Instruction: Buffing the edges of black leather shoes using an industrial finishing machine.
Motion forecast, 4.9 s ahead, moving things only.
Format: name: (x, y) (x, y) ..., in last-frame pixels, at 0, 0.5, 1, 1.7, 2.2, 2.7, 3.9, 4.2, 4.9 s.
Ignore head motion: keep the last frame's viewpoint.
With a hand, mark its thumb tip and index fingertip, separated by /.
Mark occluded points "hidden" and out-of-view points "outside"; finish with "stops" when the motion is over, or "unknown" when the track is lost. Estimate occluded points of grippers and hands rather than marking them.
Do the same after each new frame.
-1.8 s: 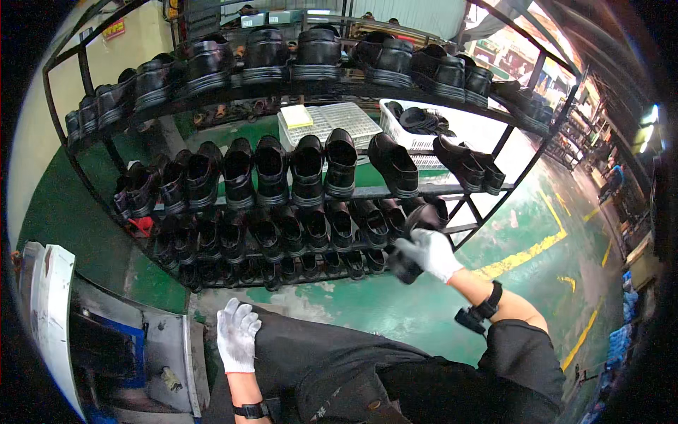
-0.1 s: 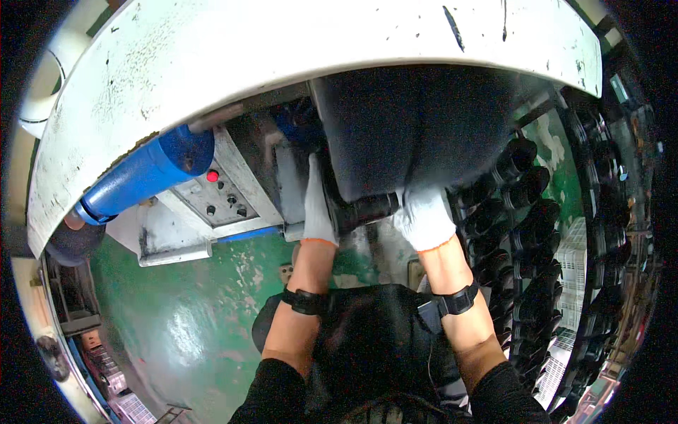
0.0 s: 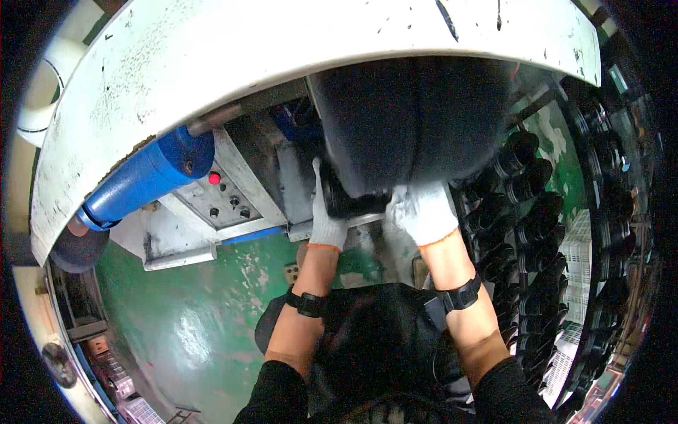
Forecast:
black leather shoe: (355, 197) (366, 236) (371, 199) (310, 173) (409, 209) hidden (552, 364) outside hidden
black leather shoe: (574, 393) (574, 393) (574, 393) (574, 393) (574, 393) (574, 393) (574, 393) (574, 393) (560, 411)
left hand: (315, 161)/(335, 150) (328, 160)/(352, 162) (336, 158)/(355, 143) (265, 154)/(289, 127) (363, 164)/(385, 147) (354, 162)/(376, 145) (524, 311)/(542, 317) (535, 339)/(537, 344) (511, 338)/(516, 339)
right hand: (389, 187)/(392, 159) (402, 171)/(399, 148) (428, 179)/(419, 164) (345, 189)/(345, 150) (427, 170)/(426, 149) (418, 167)/(417, 146) (551, 398)/(552, 387) unknown

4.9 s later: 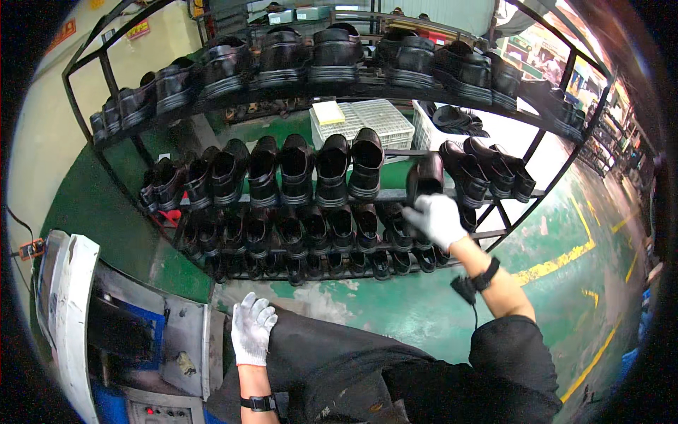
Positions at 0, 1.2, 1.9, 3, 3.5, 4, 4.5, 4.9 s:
black leather shoe: (426, 182) (187, 345) (174, 356) (180, 355) (154, 367) (173, 342) (171, 326) (167, 348)
left hand: (234, 306)/(252, 295) (150, 352)/(157, 332) (141, 365)/(150, 353) (154, 352)/(159, 341) (143, 370)/(138, 356) (154, 356)/(153, 342) (154, 342)/(155, 329) (158, 362)/(157, 347)
right hand: (408, 211)/(424, 213) (172, 330)/(169, 324) (166, 332)/(160, 330) (172, 314)/(161, 309) (163, 346)/(151, 338) (146, 326)/(139, 318) (158, 316)/(155, 314) (163, 343)/(163, 341)

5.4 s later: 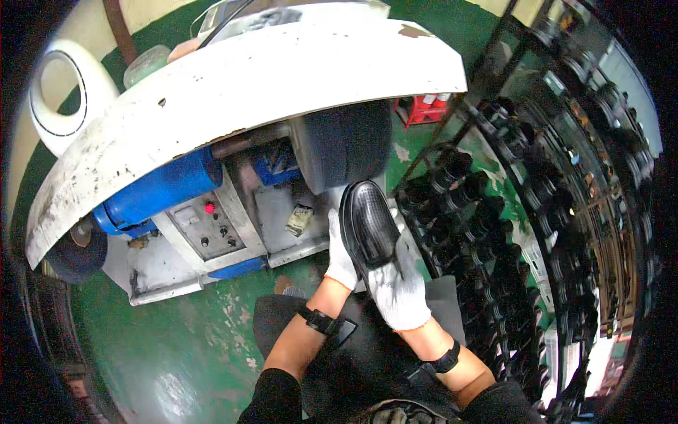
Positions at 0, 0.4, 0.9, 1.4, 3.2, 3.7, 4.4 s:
black leather shoe: (370, 228) (465, 287) (573, 357) (571, 366) stops
black leather shoe: hidden (580, 317) (580, 317) (582, 330) (353, 184) (356, 238) (317, 208)
left hand: (330, 209)/(372, 198) (449, 255)/(474, 257) (467, 281)/(480, 290) (461, 291)/(471, 296) (317, 180)/(307, 172) (309, 187)/(318, 195) (292, 177)/(310, 166)
right hand: (405, 248)/(384, 234) (485, 333)/(487, 323) (591, 359)/(594, 351) (570, 331)/(569, 342) (371, 188)/(375, 172) (372, 211)/(382, 203) (362, 196)/(358, 176)

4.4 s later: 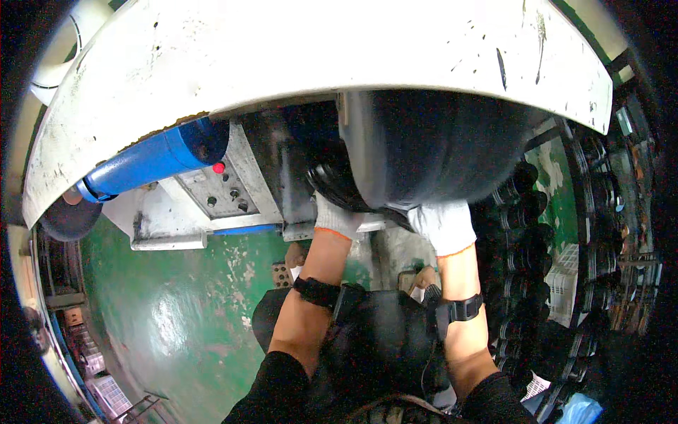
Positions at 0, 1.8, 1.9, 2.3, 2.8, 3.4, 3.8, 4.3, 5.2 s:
black leather shoe: (350, 193) (393, 232) (411, 243) (497, 325) (546, 418) (548, 411) (548, 411) hidden hidden
black leather shoe: (570, 368) (570, 368) (570, 368) (570, 368) (570, 368) (572, 369) (472, 380) (392, 274) (352, 212)
left hand: (324, 151)/(352, 139) (349, 188)/(413, 179) (368, 201)/(443, 205) (506, 287)/(522, 292) (513, 338)/(507, 335) (506, 353)/(504, 348) (501, 350)/(507, 363) (356, 237)/(391, 223) (309, 150)/(337, 142)
right hand: (412, 197)/(414, 169) (395, 252)/(383, 230) (399, 298)/(401, 279) (497, 398)/(502, 371) (567, 422)/(570, 417) (557, 379)/(555, 383) outside (430, 304)/(417, 280) (386, 190)/(390, 162)

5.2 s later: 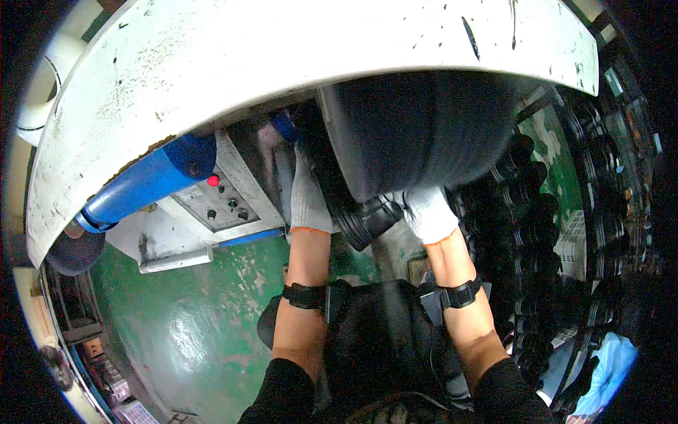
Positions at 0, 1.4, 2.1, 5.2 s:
black leather shoe: (355, 207) (369, 197) (394, 219) hidden
left hand: (305, 150)/(331, 139) (344, 162)/(353, 144) (325, 164)/(343, 149) (450, 316)/(487, 318)
right hand: (385, 180)/(385, 152) (417, 178)/(406, 158) (400, 168)/(398, 138) outside/(460, 416)

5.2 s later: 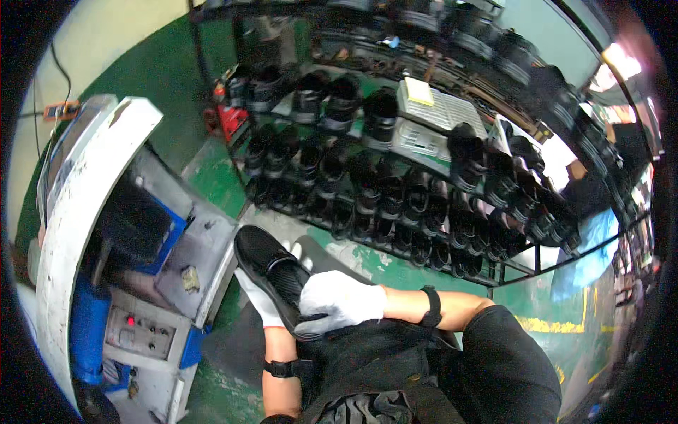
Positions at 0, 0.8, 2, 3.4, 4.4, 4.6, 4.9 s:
black leather shoe: (275, 278) (201, 270) (209, 280) (190, 247) (197, 257) (180, 247) (188, 252)
left hand: (236, 268)/(288, 246) (155, 268)/(168, 248) (148, 263)/(163, 252) (149, 258)/(153, 235) (165, 258)/(173, 238) (153, 261)/(160, 235) (169, 262)/(180, 225)
right hand: (304, 329)/(320, 314) (187, 245)/(183, 244) (196, 232)/(191, 226) (201, 231)/(209, 231) (183, 234)/(184, 225) (187, 215)/(175, 234) (193, 228)/(173, 242)

